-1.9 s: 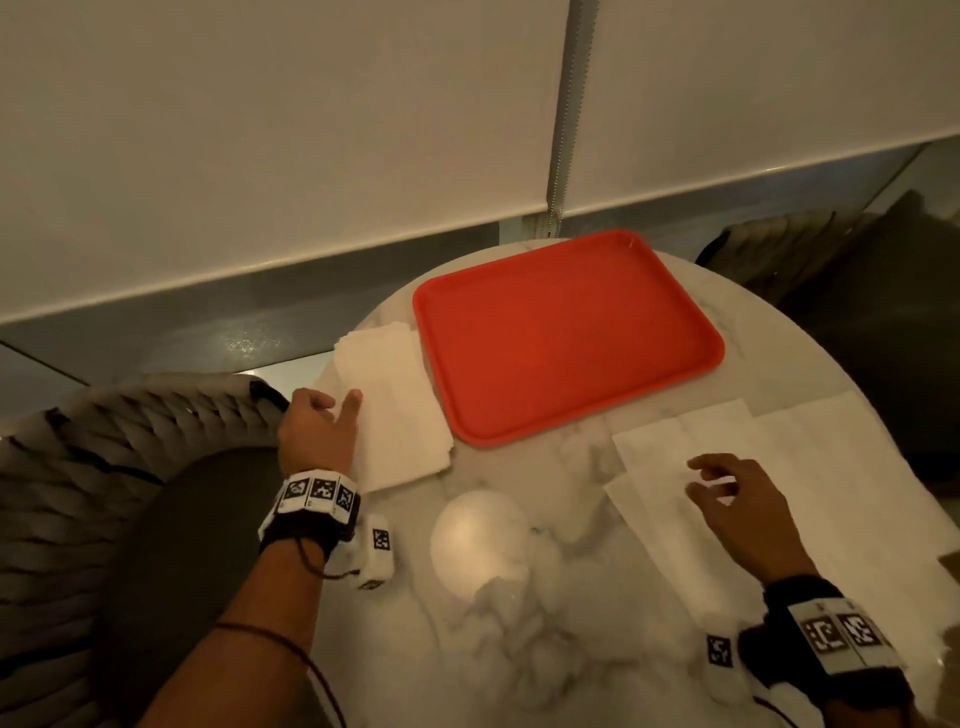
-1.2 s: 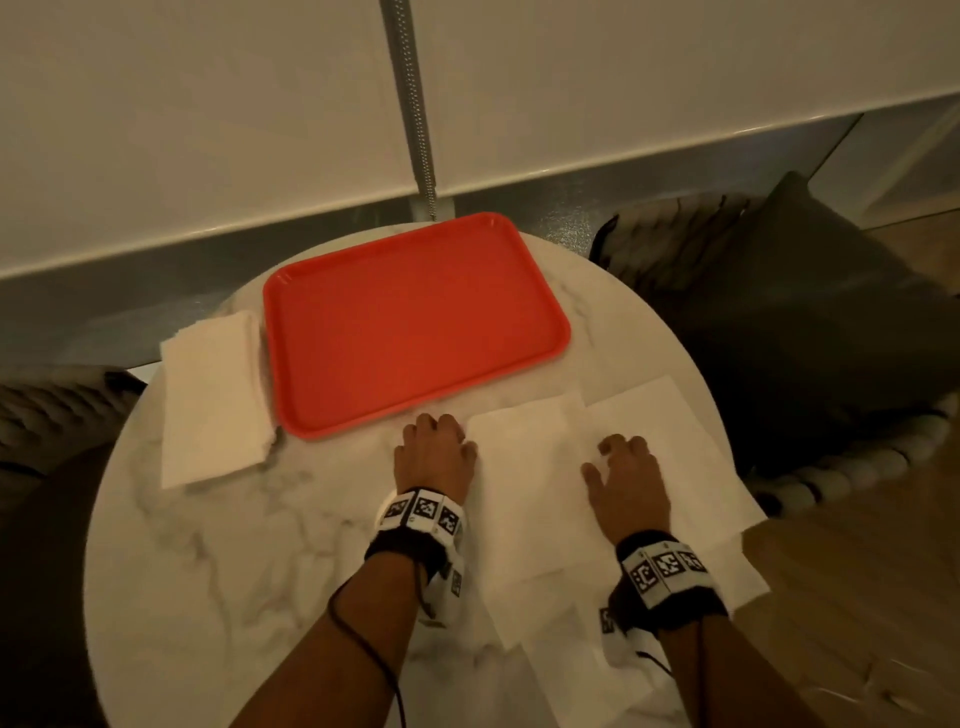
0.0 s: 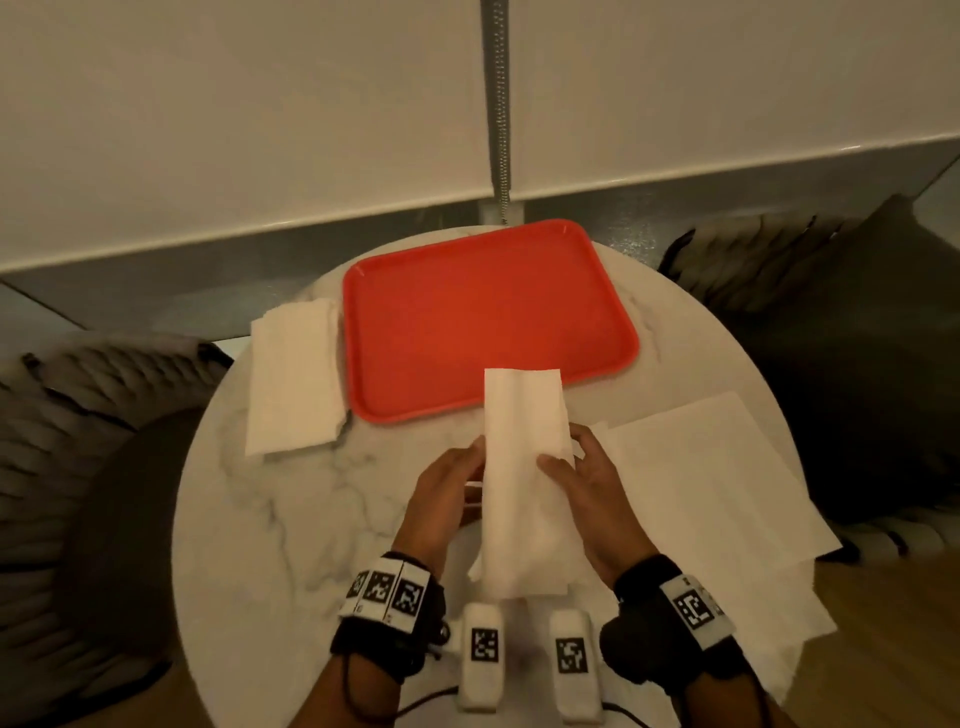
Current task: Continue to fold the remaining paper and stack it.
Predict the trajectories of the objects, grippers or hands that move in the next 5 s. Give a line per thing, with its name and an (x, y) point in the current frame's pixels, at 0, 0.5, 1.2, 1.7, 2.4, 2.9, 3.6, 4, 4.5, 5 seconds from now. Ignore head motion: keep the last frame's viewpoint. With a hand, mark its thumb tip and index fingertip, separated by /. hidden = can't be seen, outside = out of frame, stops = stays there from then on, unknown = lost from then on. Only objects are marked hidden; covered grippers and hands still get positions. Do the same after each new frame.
white paper napkin: (525, 477) (309, 390) (291, 376) (291, 376) (291, 376) (291, 376) hidden hidden hidden hidden
white paper napkin: (638, 510) (638, 510) (638, 510) (560, 532) (506, 497) (402, 500) (293, 370) stops
white paper napkin: (720, 480) (720, 480) (720, 480) (720, 480) (720, 480) (720, 480) (720, 480) (720, 480) (720, 480) (702, 503)
left hand: (478, 436)/(497, 459) (262, 373)/(256, 391) (415, 459)/(409, 451) (507, 488)/(503, 484) (416, 465)/(422, 439) (307, 409)/(312, 419) (243, 351)/(244, 356) (267, 366)/(254, 361) (619, 463)/(594, 445) (635, 451)/(630, 448)
right hand: (543, 455)/(544, 428) (375, 407)/(369, 415) (614, 558)/(636, 518) (624, 559)/(646, 518) (544, 495)/(541, 470) (343, 497)/(367, 439) (431, 495)/(433, 443) (656, 523)/(659, 489) (787, 492)/(811, 476) (797, 497)/(801, 487)

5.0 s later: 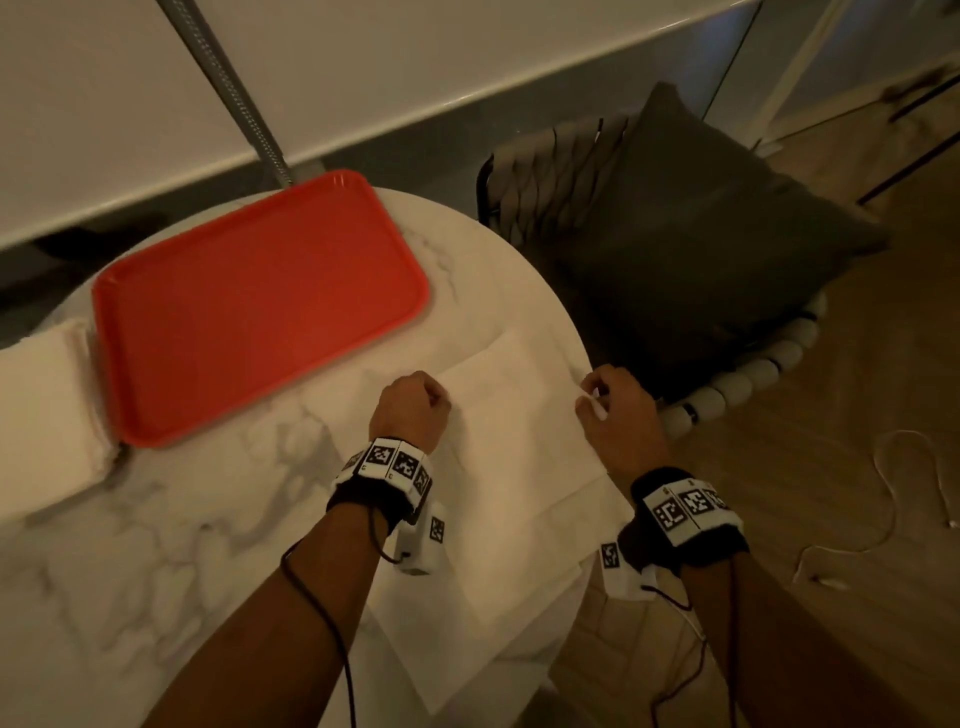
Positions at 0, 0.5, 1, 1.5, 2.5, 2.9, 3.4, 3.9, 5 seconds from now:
white paper napkin: (522, 428) (489, 433) (500, 428) (524, 468) (38, 422) (38, 422) (38, 422) (38, 422) hidden
white paper napkin: (518, 558) (518, 558) (518, 558) (518, 558) (518, 558) (518, 558) (502, 487) (386, 502) (38, 422)
left hand: (441, 398)/(439, 396) (378, 398)/(379, 384) (281, 498)/(264, 472) (219, 532)/(207, 511) outside (365, 447)/(358, 428) (421, 430)/(414, 421) (321, 424)/(314, 424) outside
right hand: (580, 401)/(582, 390) (494, 427)/(513, 422) (510, 433)/(518, 414) (397, 449)/(401, 428) (363, 537)/(365, 519) (570, 451)/(602, 428) (570, 457)/(566, 441) (346, 544)/(373, 483) unknown

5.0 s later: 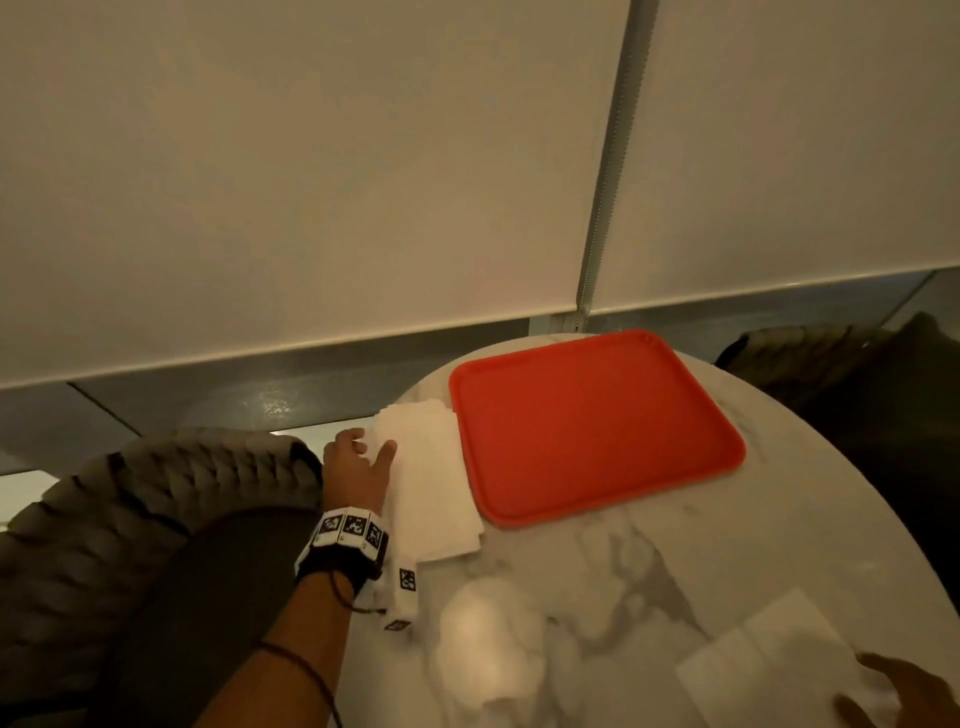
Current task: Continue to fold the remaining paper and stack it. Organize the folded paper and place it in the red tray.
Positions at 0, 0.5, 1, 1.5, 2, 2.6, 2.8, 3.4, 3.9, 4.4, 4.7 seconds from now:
stack of folded white napkins: (429, 480) (429, 480) (429, 480) (429, 480) (429, 480) (429, 480) (429, 480) (420, 466) (436, 512) (694, 607) (793, 685)
white paper napkin: (780, 675) outside outside outside (850, 703) (452, 496) (420, 479) hidden hidden hidden hidden
left hand: (391, 444)/(365, 436) (694, 644)/(653, 611) (759, 663)/(724, 605) (836, 602)/(791, 586) (762, 652)/(765, 662) (442, 478)/(425, 497) (410, 457)/(393, 461) (425, 448)/(411, 459) (417, 506)/(412, 474) (701, 689)/(668, 638) outside/(752, 700)

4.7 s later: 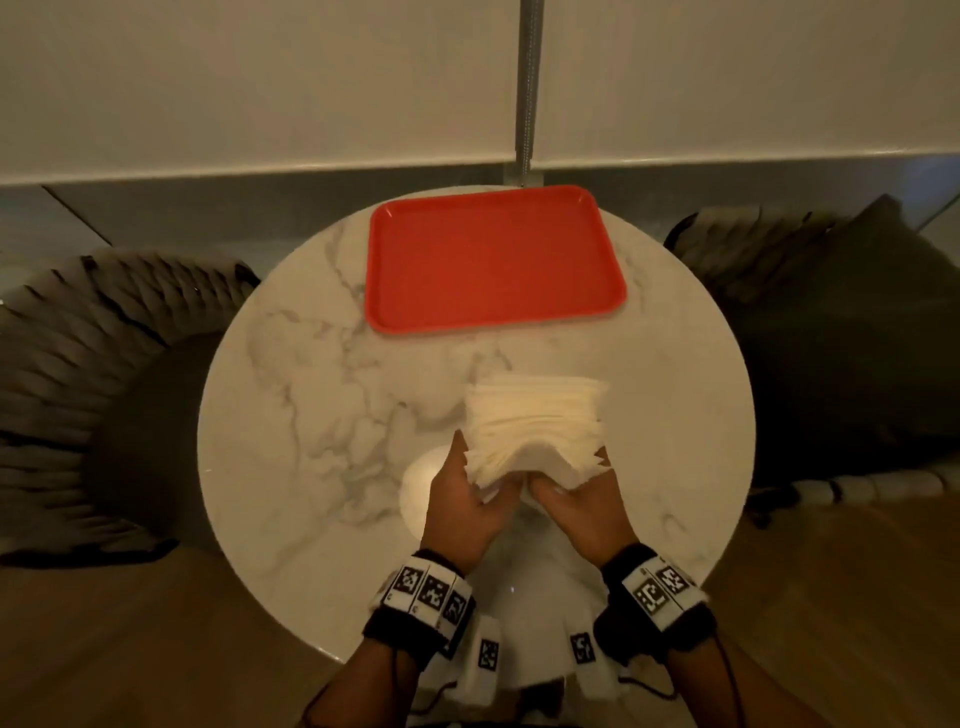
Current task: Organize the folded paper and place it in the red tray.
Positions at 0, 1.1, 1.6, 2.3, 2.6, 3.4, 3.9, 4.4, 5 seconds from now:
stack of folded white napkins: (535, 432) (527, 434) (491, 445) (500, 504) (497, 490) (514, 428) (522, 450) (507, 450) (478, 394)
left hand: (516, 469)/(502, 440) (510, 466)/(492, 427) (463, 448)/(449, 412) (453, 539)/(438, 490) (433, 507)/(432, 469) (501, 475)/(473, 393) (501, 476)/(481, 434) (476, 425)/(475, 409) (483, 405)/(469, 399)
right hand: (527, 471)/(544, 433) (518, 495)/(538, 437) (560, 479)/(545, 431) (544, 519)/(562, 468) (545, 505)/(569, 444) (509, 452)/(529, 394) (505, 486)/(517, 449) (509, 447)/(523, 406) (445, 489)/(464, 442)

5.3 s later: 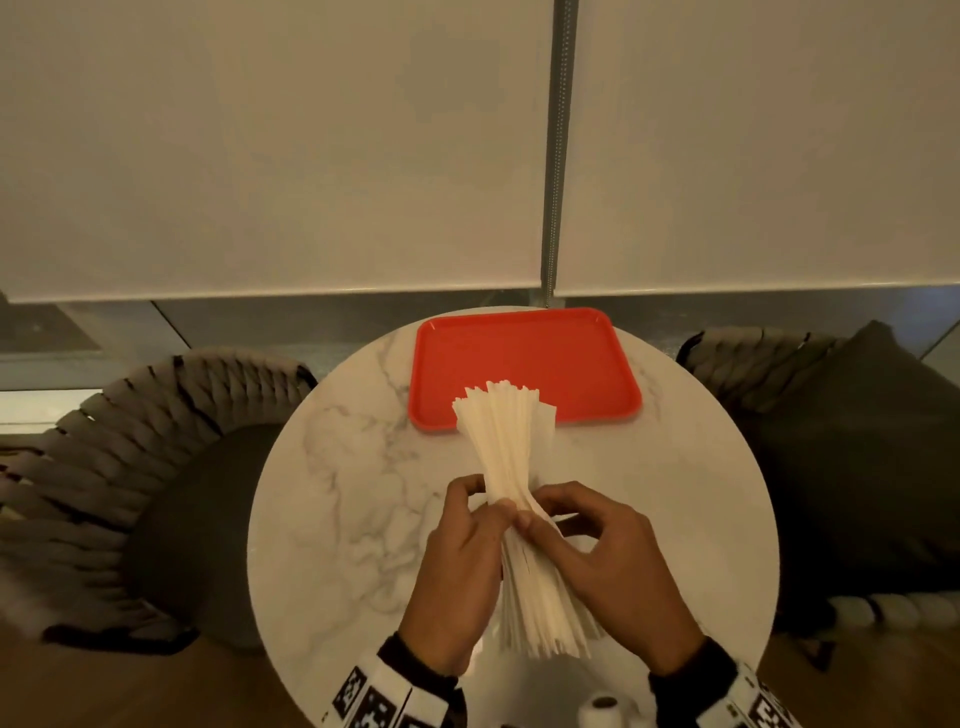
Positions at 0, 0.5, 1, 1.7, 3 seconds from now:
stack of folded white napkins: (518, 510) (519, 517) (443, 437) (431, 346) (448, 357)
half stack of folded white napkins: hidden hidden (484, 424) (582, 283) (518, 349)
left hand: (505, 495)/(510, 477) (514, 498)/(510, 480) (470, 416)/(455, 401) (418, 338)/(424, 328) (445, 406)/(455, 352)
right hand: (522, 516)/(519, 505) (512, 528)/(511, 507) (474, 435)/(464, 423) (580, 296)/(585, 295) (516, 401)/(541, 326)

